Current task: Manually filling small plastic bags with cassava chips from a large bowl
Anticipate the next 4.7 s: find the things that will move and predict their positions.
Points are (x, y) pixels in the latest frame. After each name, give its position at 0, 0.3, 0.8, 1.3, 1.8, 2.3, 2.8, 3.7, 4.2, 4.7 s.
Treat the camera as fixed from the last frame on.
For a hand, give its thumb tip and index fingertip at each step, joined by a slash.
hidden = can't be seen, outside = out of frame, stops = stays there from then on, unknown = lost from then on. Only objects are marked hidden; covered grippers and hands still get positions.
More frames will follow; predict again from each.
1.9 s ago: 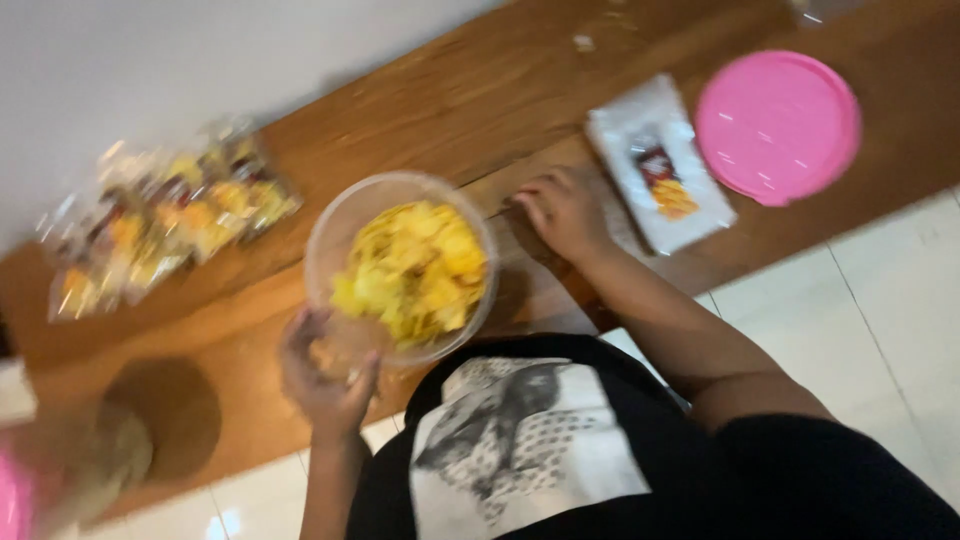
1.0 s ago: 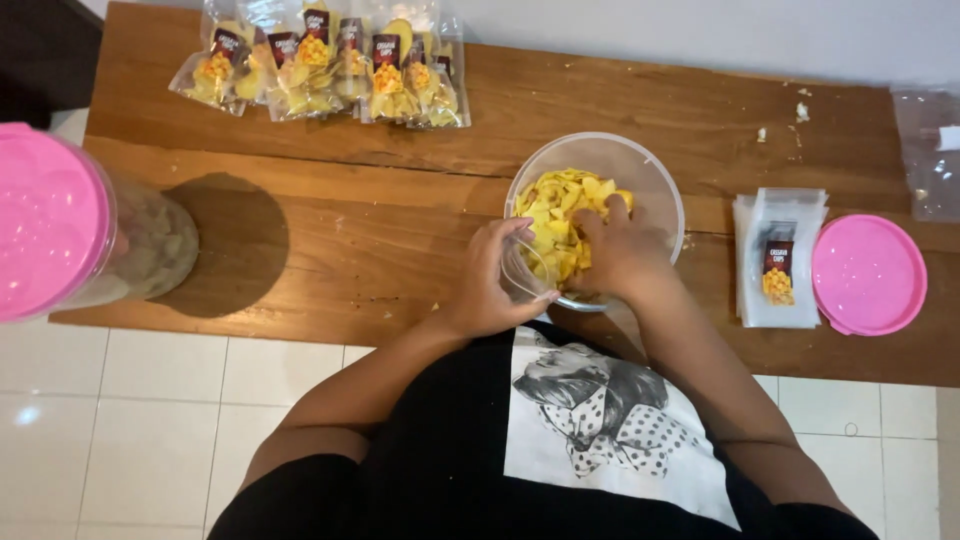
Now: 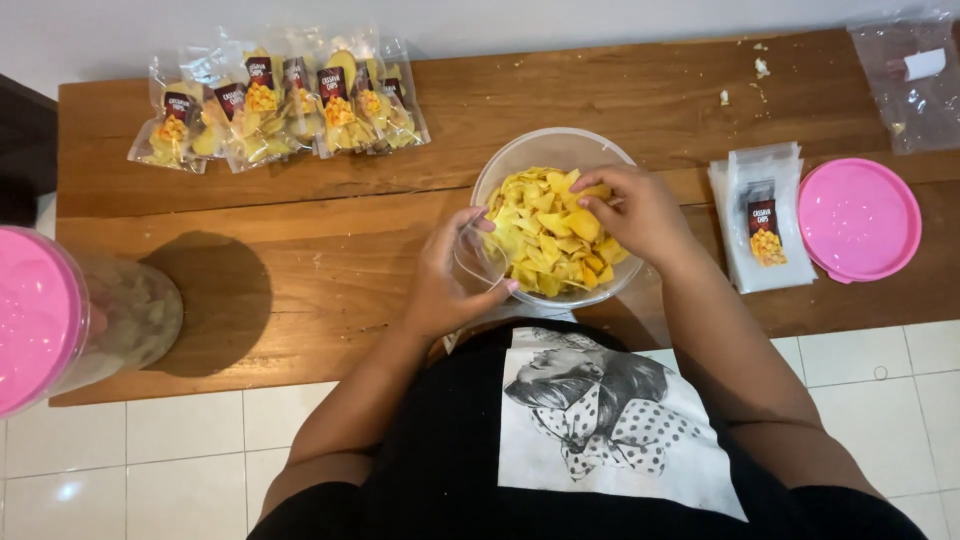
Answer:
clear zip pouch for chips: (477, 264) (481, 254) (494, 269) (499, 276) (496, 278) (496, 278) (501, 271) (472, 299) (472, 286) (468, 274)
pinch of yellow cassava chips: (585, 218) (573, 197) (518, 247) (531, 261) (542, 264) (528, 256) hidden hidden hidden hidden
left hand: (515, 286)/(479, 210) (512, 276)/(475, 202) (516, 303)/(504, 212) (514, 319)/(519, 225) (514, 319)/(514, 223) (521, 310)/(512, 226) (522, 311)/(509, 215) (502, 330)/(504, 259) (499, 320)/(495, 237) (491, 293)/(483, 219)
right hand: (580, 202)/(576, 188) (569, 206)/(574, 181) (551, 232)/(538, 249) (554, 243)/(540, 258) (573, 266)/(562, 267) (544, 264)/(535, 273) (533, 282)/(528, 289) (534, 245)/(534, 178) (566, 251)/(550, 215) (528, 253)/(509, 213)

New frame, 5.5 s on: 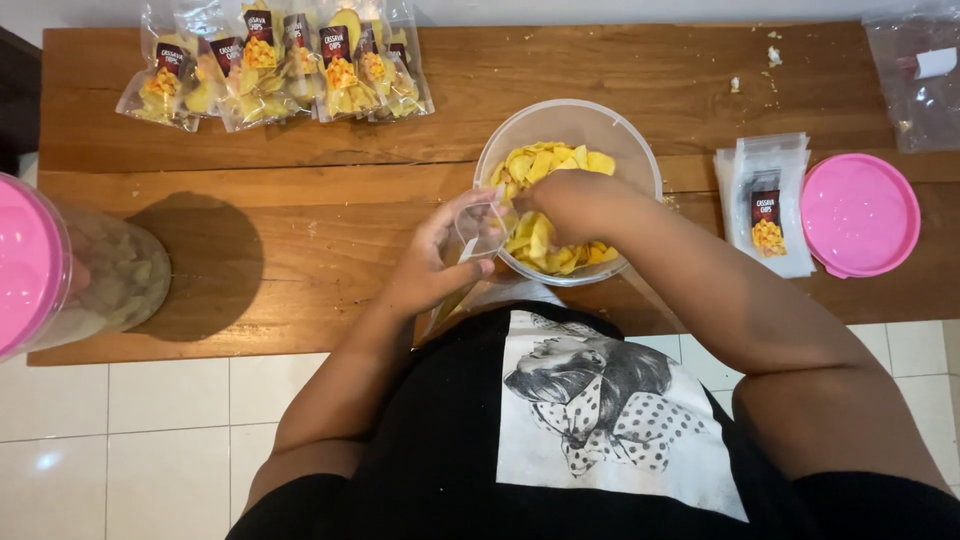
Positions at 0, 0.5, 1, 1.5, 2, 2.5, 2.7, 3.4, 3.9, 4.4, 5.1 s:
clear zip pouch for chips: (474, 245) (472, 251) (484, 231) (494, 231) (478, 226) (496, 235) (499, 234) (460, 208) (462, 235) (467, 228) (476, 233)
pinch of yellow cassava chips: hidden (539, 212) (554, 191) (506, 227) hidden hidden hidden hidden hidden hidden hidden
pinch of yellow cassava chips: hidden hidden hidden hidden hidden (579, 180) (573, 175) (478, 192) hidden hidden hidden
pinch of yellow cassava chips: hidden hidden hidden hidden hidden hidden hidden hidden hidden (561, 194) (536, 207)
left hand: (496, 267)/(492, 191) (499, 289)/(490, 205) (515, 248)/(491, 169) (530, 250)/(502, 169) (502, 245)/(463, 169) (518, 264)/(494, 180) (526, 260)/(503, 177) (493, 222)/(455, 160) (486, 245)/(445, 180) (499, 252)/(460, 183) (501, 254)/(473, 186)
right hand: (565, 251)/(533, 213) (543, 238)/(527, 197) (556, 206)/(557, 165) (530, 212)/(529, 192) (560, 248)/(553, 208) (572, 187)/(570, 160) (568, 175)/(578, 143) (550, 206)/(544, 182) (512, 254)/(496, 204) (547, 210)/(537, 193) (546, 217)/(537, 199)

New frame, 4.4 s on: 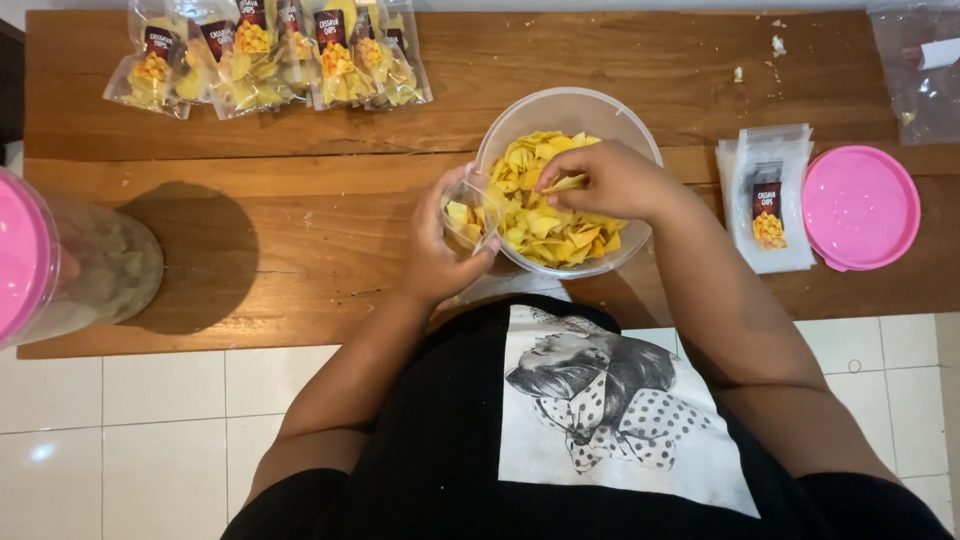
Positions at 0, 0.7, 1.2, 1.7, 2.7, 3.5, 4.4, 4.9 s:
clear zip pouch for chips: (468, 219) (478, 224) (475, 216) (483, 181) (538, 237) (564, 280) (602, 281) (641, 251)
pinch of yellow cassava chips: (564, 185) (537, 199) (538, 178) (499, 177) hidden hidden hidden hidden
left hand: (500, 244)/(461, 173) (503, 246)/(475, 176) (498, 233)/(473, 158) (525, 185)/(488, 110) (575, 276)/(586, 220) (590, 304)/(603, 236) (637, 273)/(631, 250) (637, 203)/(638, 202)
right hand: (549, 201)/(539, 184) (547, 209)/(538, 190) (557, 194)/(556, 158) (571, 163)/(591, 132) (587, 236)/(590, 201) (590, 245)/(596, 238) (617, 248)/(609, 254) (689, 174)/(675, 178)

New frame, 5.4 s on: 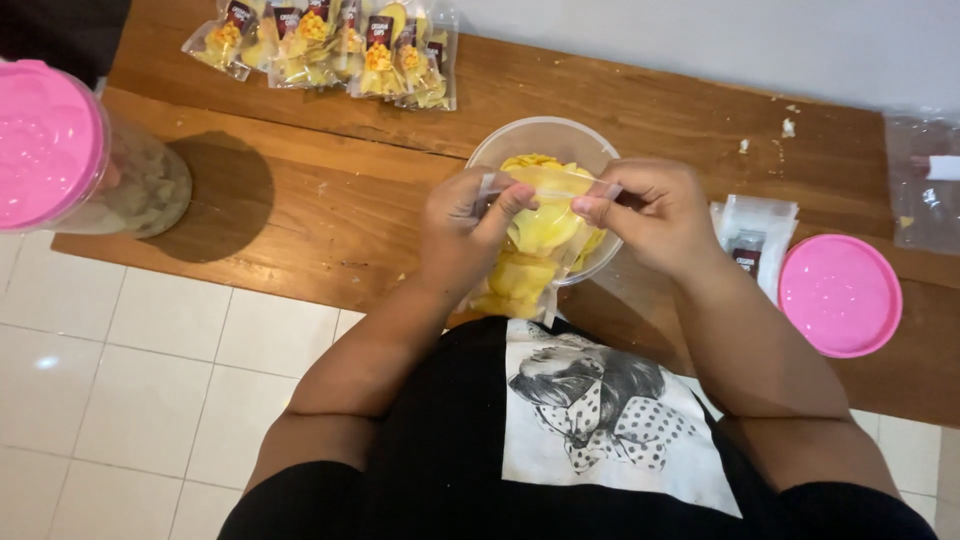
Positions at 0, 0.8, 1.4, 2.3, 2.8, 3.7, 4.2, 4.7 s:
clear zip pouch for chips: (534, 240) (518, 246) (520, 234) (525, 255) (546, 189) (545, 196) (551, 198) (542, 200)
left hand: (531, 182)/(527, 200) (519, 180)/(515, 200) (505, 172)/(500, 190) (515, 190)/(510, 199) (557, 233)/(529, 194) (502, 204)/(496, 216) (518, 209)/(508, 202) (497, 198)/(496, 204)
right hand: (575, 208)/(585, 218) (520, 195)/(536, 197) (557, 195)/(565, 192) (548, 194)/(599, 220) (564, 239)/(583, 205) (575, 222)/(575, 238) (589, 217)/(583, 234) (574, 226)/(570, 242)

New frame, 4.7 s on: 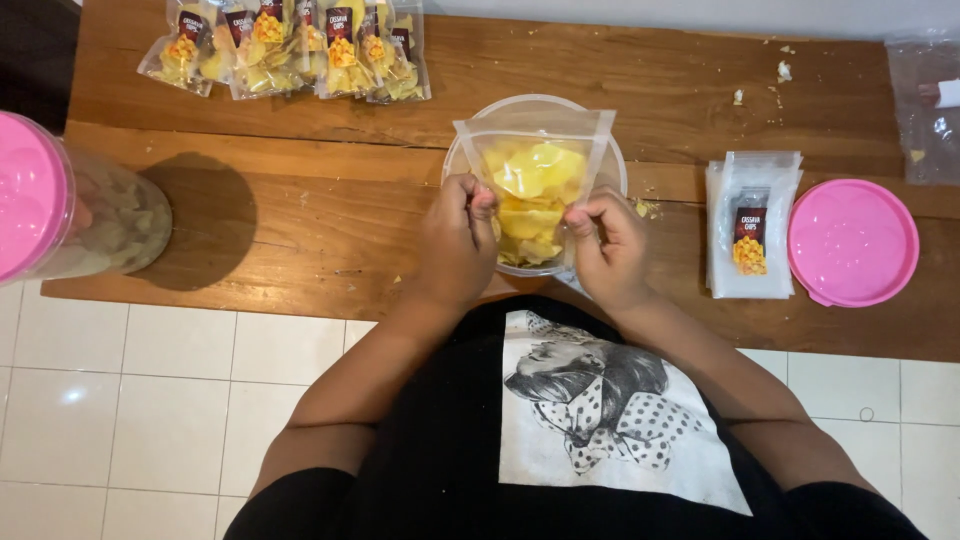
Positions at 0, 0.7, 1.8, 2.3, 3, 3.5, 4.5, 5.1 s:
clear zip pouch for chips: (531, 187) (533, 178) (535, 209) (554, 220) (543, 222) (574, 192) (327, 146) (318, 10)
left hand: (483, 192)/(483, 197) (487, 186)/(480, 189) (492, 203)/(503, 230) (524, 220)/(515, 250) (515, 206)/(508, 230) (546, 257)/(517, 217) (355, 211)/(351, 199) (319, 80)/(330, 87)
right hand: (567, 210)/(566, 228) (578, 198)/(574, 217) (565, 215)/(562, 239) (538, 279)/(558, 211) (541, 247)/(549, 222) (549, 240)/(571, 200) (369, 203)/(382, 183) (342, 49)/(373, 38)

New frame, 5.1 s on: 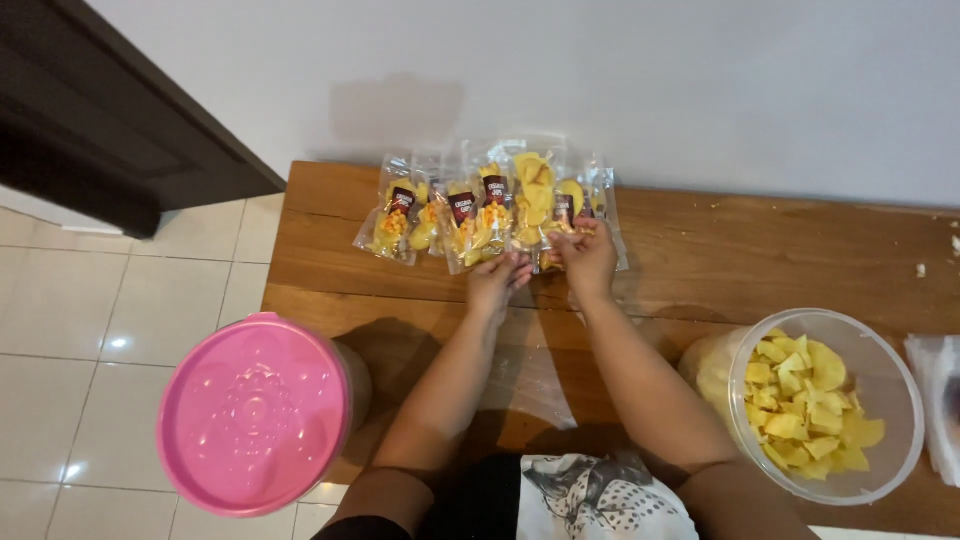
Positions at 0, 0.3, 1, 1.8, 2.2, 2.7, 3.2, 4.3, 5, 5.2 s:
clear zip pouch for chips: (531, 198) (563, 225) stops
empty clear labeled zip pouch: (943, 397) (943, 397) (943, 397) (943, 397) (943, 397) (955, 395) outside (847, 507) (811, 509) (797, 504)
left hand: (515, 253)/(512, 252) (524, 262)/(526, 266) (705, 449)/(694, 446) (953, 481)/(921, 438) outside/(950, 442) outside outside outside outside/(896, 484) (850, 524)/(873, 479)
right hand: (553, 232)/(578, 221) (569, 246)/(593, 239) (766, 472)/(769, 468) outside outside outside outside outside/(883, 507) (837, 517)/(857, 531) (838, 518)/(862, 528)

